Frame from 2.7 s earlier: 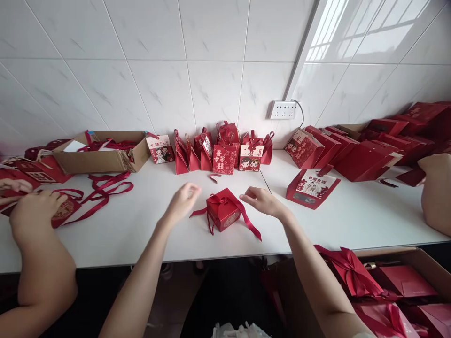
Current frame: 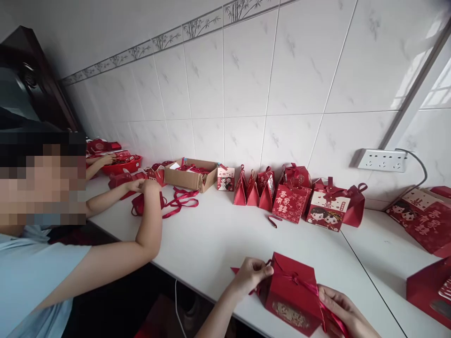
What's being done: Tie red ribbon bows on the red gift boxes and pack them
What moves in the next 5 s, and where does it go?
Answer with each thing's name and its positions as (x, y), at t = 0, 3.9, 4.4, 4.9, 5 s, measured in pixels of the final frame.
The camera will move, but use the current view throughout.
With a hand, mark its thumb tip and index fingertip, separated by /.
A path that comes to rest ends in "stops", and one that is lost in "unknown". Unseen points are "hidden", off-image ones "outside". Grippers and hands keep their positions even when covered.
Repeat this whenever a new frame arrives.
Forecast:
red gift box with gold emblem: (293, 295) (290, 286) (290, 288) (294, 285) (295, 280)
red satin ribbon: (295, 280) (292, 272) (291, 274) (293, 272) (294, 267)
left hand: (275, 269)/(260, 281) outside (286, 246)/(267, 249) (277, 280)/(260, 272) (278, 273)/(262, 266)
right hand: (312, 291)/(317, 313) (317, 286)/(328, 301) (324, 286)/(330, 295) (314, 271)/(323, 285) (314, 266)/(322, 279)

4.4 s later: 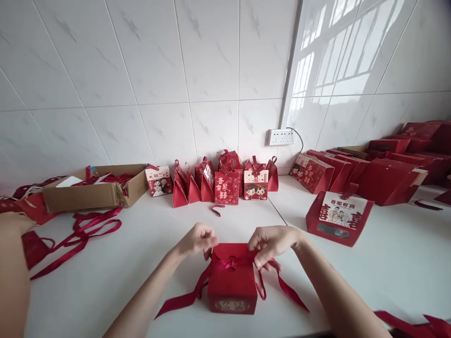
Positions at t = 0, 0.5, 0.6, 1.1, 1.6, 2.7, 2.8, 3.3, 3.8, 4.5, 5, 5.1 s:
red gift box with gold emblem: (232, 279) (237, 271) (237, 265) (239, 262) (237, 260) (238, 264) (237, 261) (235, 262) (235, 262) (239, 263) (243, 261) (243, 261)
red satin ribbon: (230, 264) (234, 259) (235, 253) (237, 249) (235, 247) (226, 239) (223, 238) (226, 236) (231, 238) (234, 233) stops
left hand: (221, 236)/(207, 246) (218, 279)/(203, 278) (220, 269)/(205, 268) (214, 265)/(205, 266) (208, 260)/(197, 259) (220, 236)/(220, 234) (217, 234)/(218, 230) (223, 238)/(227, 247) (238, 227)/(234, 227) (232, 231)/(232, 232) (233, 238)/(238, 240) (236, 241)/(238, 244)
right hand: (256, 262)/(264, 265) (250, 248)/(259, 257) (249, 243)/(258, 251) (257, 247)/(259, 255) (263, 233)/(264, 245) (229, 231)/(226, 239) (225, 232)/(223, 237) (229, 239)/(230, 236) (230, 240)/(231, 241) (233, 232)/(236, 233) (233, 235)/(240, 227) (232, 236)/(241, 231)

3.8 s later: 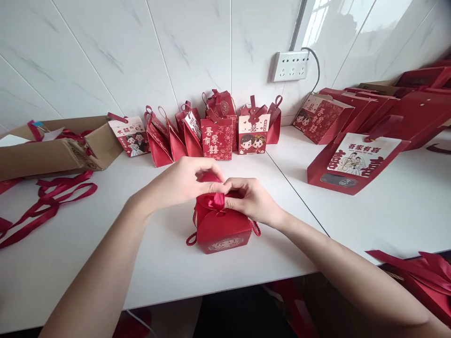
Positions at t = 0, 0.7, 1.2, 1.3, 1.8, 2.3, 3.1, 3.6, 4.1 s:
red gift box with gold emblem: (223, 226) (227, 227) (232, 223) (232, 223) (232, 224) (226, 223) (226, 225) (240, 231) (241, 232)
red satin ribbon: (217, 200) (221, 194) (225, 196) (224, 196) (223, 198) (219, 195) (222, 210) (240, 214) (241, 214)
left hand: (226, 187)/(221, 187) (219, 191)/(219, 192) (221, 199)/(226, 201) (224, 203)/(227, 206) (222, 193)/(226, 206) (215, 189)/(221, 203) (202, 215)/(188, 230) (219, 218)/(206, 231) (223, 218)/(214, 225)
right hand: (215, 203)/(218, 203) (218, 193)/(223, 194) (220, 196)/(229, 187) (219, 197)/(230, 191) (224, 193)/(229, 191) (225, 197)/(226, 198) (247, 204)/(247, 212) (224, 192)/(223, 202) (224, 195)/(227, 201)

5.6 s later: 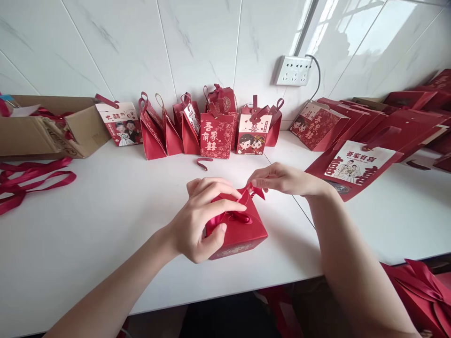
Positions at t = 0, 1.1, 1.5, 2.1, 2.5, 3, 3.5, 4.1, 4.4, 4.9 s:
red gift box with gold emblem: (236, 228) (233, 227) (236, 220) (236, 219) (236, 220) (235, 219) (231, 223) (232, 224) (231, 225) (230, 228)
red satin ribbon: (238, 208) (229, 209) (231, 204) (230, 203) (230, 203) (229, 202) (228, 202) (230, 204) stops
left hand: (223, 225)/(244, 212) (219, 226)/(201, 235) (212, 218)/(195, 225) (216, 223)/(196, 218) (216, 223)/(194, 221) (215, 220)/(197, 221) (217, 220)/(200, 223) (216, 220)/(197, 220) (215, 220)/(200, 223) (212, 221)/(195, 223)
right hand: (250, 184)/(255, 195) (245, 225)/(254, 222) (255, 212)/(254, 210) (250, 198)/(250, 206) (246, 205)/(249, 211) (242, 203)/(255, 212) (243, 205)/(245, 214) (251, 210)/(257, 210) (249, 199)/(254, 192) (250, 209)/(259, 219)

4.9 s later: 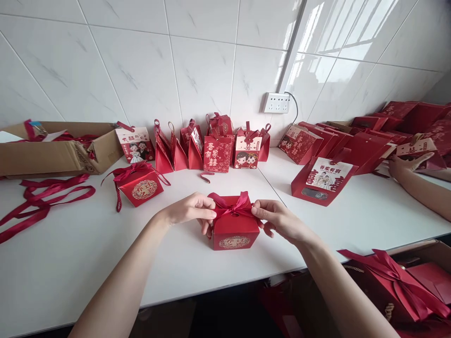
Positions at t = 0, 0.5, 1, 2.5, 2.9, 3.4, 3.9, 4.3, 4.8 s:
red gift box with gold emblem: (235, 224) (236, 230) (237, 232) (238, 236) (239, 238) (241, 242) (246, 243) stops
red satin ribbon: (233, 208) (236, 215) (237, 215) (243, 216) (246, 215) (242, 219) (243, 221) (247, 223) (243, 221)
left hand: (221, 218)/(207, 222) (217, 224)/(205, 231) (228, 199)/(222, 206) (234, 219)/(237, 223) (234, 222)/(239, 227) (238, 225)/(240, 224) (241, 224)/(243, 221) (235, 226)/(245, 219) (236, 225)/(243, 220)
right hand: (249, 209)/(256, 219) (262, 219)/(265, 228) (247, 196)/(251, 207) (225, 197)/(231, 201) (238, 183)/(240, 202) (222, 200)/(230, 194) (254, 226)/(259, 234) (254, 220)/(259, 231) (252, 222)/(272, 238)

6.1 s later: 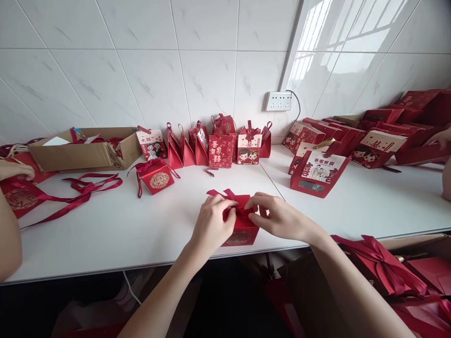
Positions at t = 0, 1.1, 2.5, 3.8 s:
left hand: (230, 209)/(238, 205) (230, 208)/(238, 205) (231, 209)/(239, 206) (224, 209)/(214, 224)
right hand: (252, 215)/(247, 218) (252, 206)/(253, 212) stops

